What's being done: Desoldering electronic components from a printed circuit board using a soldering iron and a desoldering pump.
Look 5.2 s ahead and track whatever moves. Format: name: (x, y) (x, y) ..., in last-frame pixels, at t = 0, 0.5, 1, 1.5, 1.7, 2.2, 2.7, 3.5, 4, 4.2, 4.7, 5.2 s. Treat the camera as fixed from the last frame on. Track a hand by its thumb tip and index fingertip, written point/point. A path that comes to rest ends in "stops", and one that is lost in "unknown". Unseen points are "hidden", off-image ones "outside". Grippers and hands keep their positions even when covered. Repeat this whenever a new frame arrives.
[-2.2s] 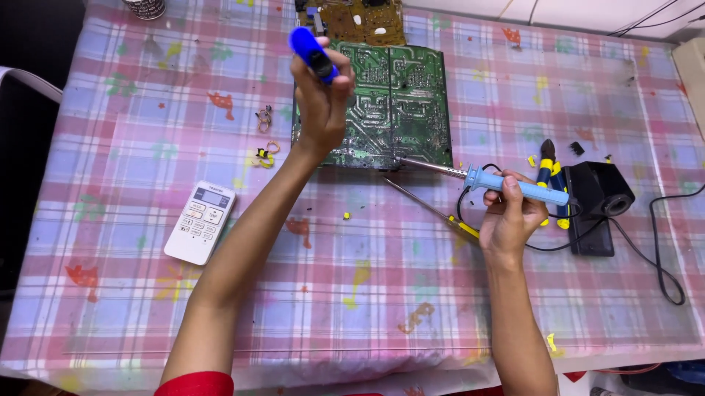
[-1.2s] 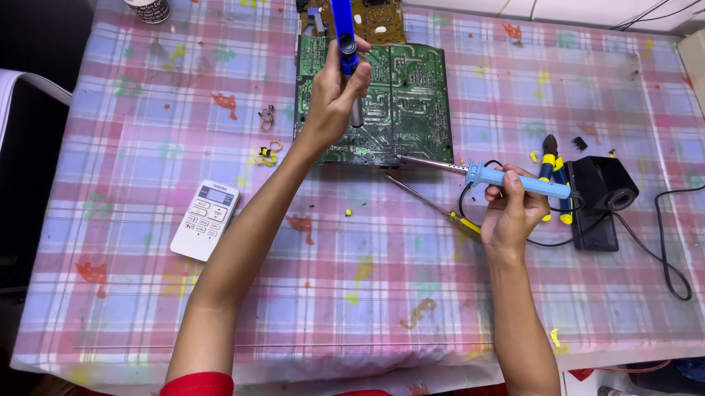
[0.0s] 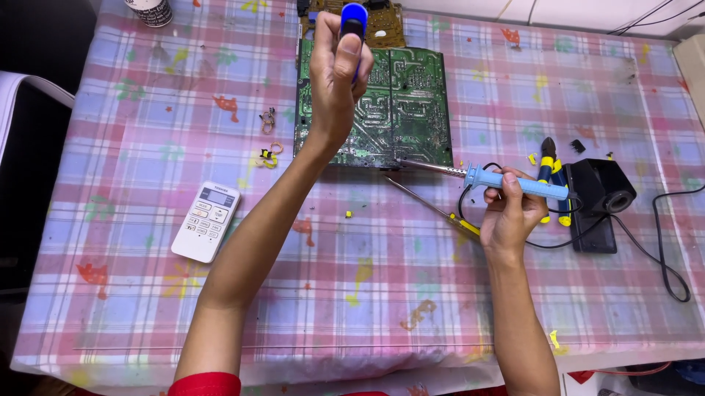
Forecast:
blue and silver desoldering pump: (352, 33) (348, 42) (321, 43) (321, 90) (300, 114) (294, 135) (294, 136) (294, 144) (290, 143) (290, 143) (296, 148) (295, 146)
light blue soldering iron: (479, 177) (480, 178) (480, 177) (475, 174) (469, 172) (455, 172) (455, 150) (401, 105) (392, 105) (393, 107) (412, 109) (450, 160)
left hand: (354, 39)/(354, 46) (348, 54)/(335, 55) (332, 30)/(318, 5) (339, 94)/(326, 73) (315, 118)/(300, 104) (304, 135)/(293, 123) (303, 137)/(293, 126) (306, 146)/(296, 134) (302, 145)/(293, 133) (302, 144)/(291, 132) (310, 151)/(298, 137) (308, 148)/(298, 136)
right hand: (510, 175)/(508, 173) (510, 175)/(508, 174) (510, 174)/(508, 173) (502, 176)/(501, 175) (497, 175)/(495, 171) (480, 175)/(479, 170) (478, 144)/(479, 145) (399, 90)/(412, 86) (389, 94)/(398, 87) (393, 97)/(395, 85) (416, 96)/(422, 93) (473, 156)/(473, 157)

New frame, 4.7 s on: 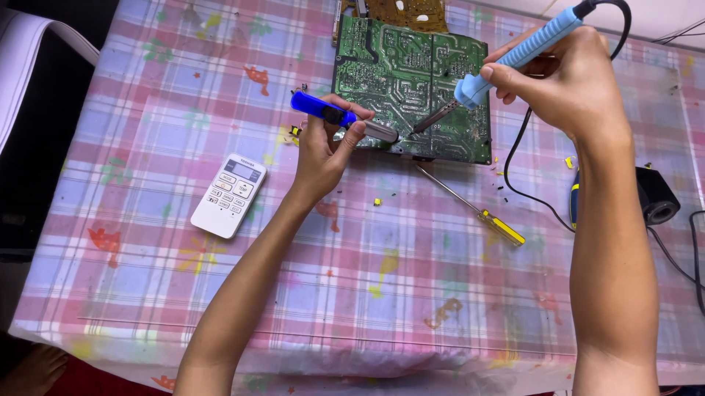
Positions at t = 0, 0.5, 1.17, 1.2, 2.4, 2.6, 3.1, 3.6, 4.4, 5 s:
light blue soldering iron: (477, 87) (502, 150) (506, 135) (506, 130) (457, 77) (458, 82) (461, 87) (507, 153) stops
right hand: (485, 72)/(492, 69) (531, 146)/(529, 148) (527, 132)/(529, 130) (525, 126)/(528, 122) (460, 60)/(465, 57) (464, 69)/(465, 57) (468, 70)/(470, 63) (534, 150)/(532, 152) stops

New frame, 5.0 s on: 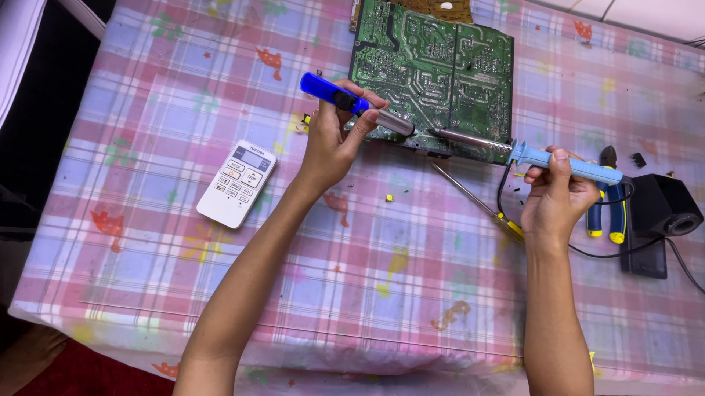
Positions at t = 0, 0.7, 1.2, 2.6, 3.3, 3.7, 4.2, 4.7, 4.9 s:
light blue soldering iron: (527, 154) (525, 154) (525, 155) (522, 160) (524, 163) (525, 163) (525, 162) (503, 102) (486, 91)
right hand: (559, 152)/(555, 156) (555, 152)/(551, 153) (553, 151)/(550, 157) (551, 166)/(553, 166) (556, 170)/(554, 168) (557, 169)/(556, 169) (556, 165)/(555, 165) (511, 90)/(520, 86) (488, 84)/(498, 70)

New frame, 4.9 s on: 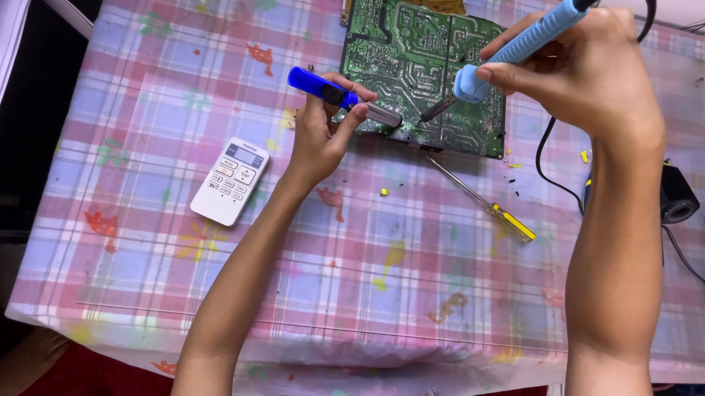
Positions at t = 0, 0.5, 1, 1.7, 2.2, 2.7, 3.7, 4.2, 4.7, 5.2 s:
blue and silver desoldering pump: (348, 100) (347, 101) (347, 100) (347, 101) (346, 100) (340, 95) (325, 86) stops
light blue soldering iron: (477, 80) (480, 75) (489, 72) (473, 77) (501, 130) (501, 173) (536, 164) (539, 80) (518, 66) (513, 66)
left hand: (363, 105)/(351, 86) (364, 105)/(354, 88) (363, 104)/(351, 86) (363, 106)/(349, 87) (361, 106)/(349, 87) (352, 99)/(339, 81) (343, 87)/(330, 75) stops
right hand: (479, 73)/(488, 58) (487, 61)/(492, 52) (491, 51)/(508, 58) (475, 62)/(485, 54) (515, 124)/(519, 120) (509, 181)/(517, 176) (557, 172)/(562, 169) (554, 60)/(560, 60) (530, 56)/(528, 44) (522, 54)/(525, 46)

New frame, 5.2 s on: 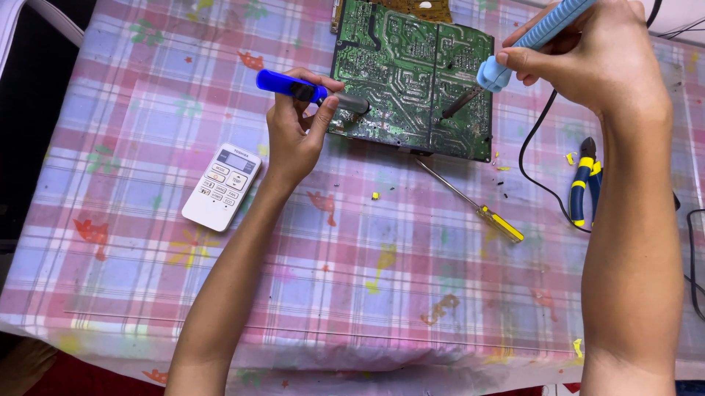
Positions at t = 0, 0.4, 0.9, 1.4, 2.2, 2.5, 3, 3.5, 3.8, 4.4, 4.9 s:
blue and silver desoldering pump: (317, 95) (317, 94) (317, 95) (317, 94) (331, 102) (379, 120) (411, 118) (410, 112) (422, 107) (471, 68) (263, 80)
light blue soldering iron: (497, 72) (495, 71) (490, 69) (485, 67) (484, 67) (507, 75) (537, 140) (535, 150) (563, 146) (583, 154) (551, 152)
left hand: (333, 98)/(317, 81) (332, 97)/(318, 82) (332, 97)/(316, 81) (333, 97)/(316, 81) (349, 106)/(334, 88) (391, 128)/(387, 111) (424, 127)/(415, 105) (422, 120)/(411, 102) (433, 118)/(429, 96) (481, 84)/(485, 54) (277, 70)/(268, 59)
right hand: (504, 60)/(507, 53) (500, 58)/(506, 52) (493, 57)/(507, 56) (487, 57)/(501, 55) (482, 56)/(495, 44) (516, 61)/(512, 55) (552, 137)/(554, 137) (549, 145)/(552, 143) (588, 145)/(586, 147) (611, 152)/(610, 154) (574, 153)/(575, 154)

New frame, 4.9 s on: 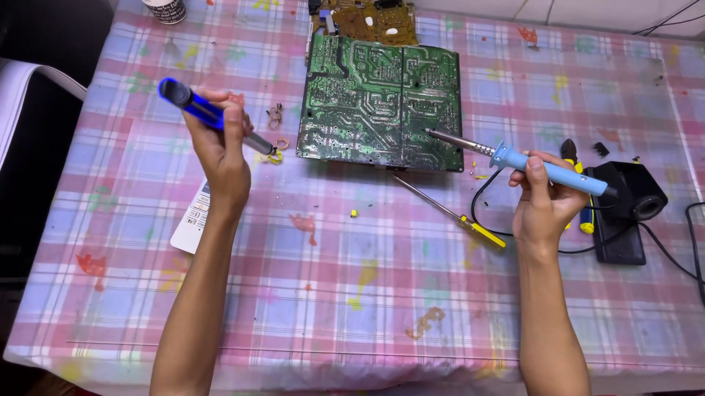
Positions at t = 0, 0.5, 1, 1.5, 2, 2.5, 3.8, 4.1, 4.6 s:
blue and silver desoldering pump: (218, 119) (226, 179) (235, 158) (228, 153) (235, 135) (249, 141) (229, 141) (230, 142) (236, 144)
light blue soldering iron: (512, 158) (501, 162) (495, 164) (481, 164) (479, 166) (483, 165) (407, 102) (371, 77) (367, 80)
left hand: (230, 109)/(221, 100) (221, 190)/(244, 195) (240, 161)/(211, 166) (246, 146)/(233, 140) (251, 137)/(230, 129) (265, 143)/(241, 134) (248, 143)/(218, 137) (250, 145)/(220, 137) (255, 146)/(226, 137)
right hand: (533, 157)/(536, 158) (523, 162)/(527, 162) (517, 164)/(521, 164) (504, 163)/(505, 164) (500, 164)/(501, 164) (504, 165)/(507, 165) (413, 87)/(418, 85) (368, 66)/(378, 59) (368, 70)/(381, 67)

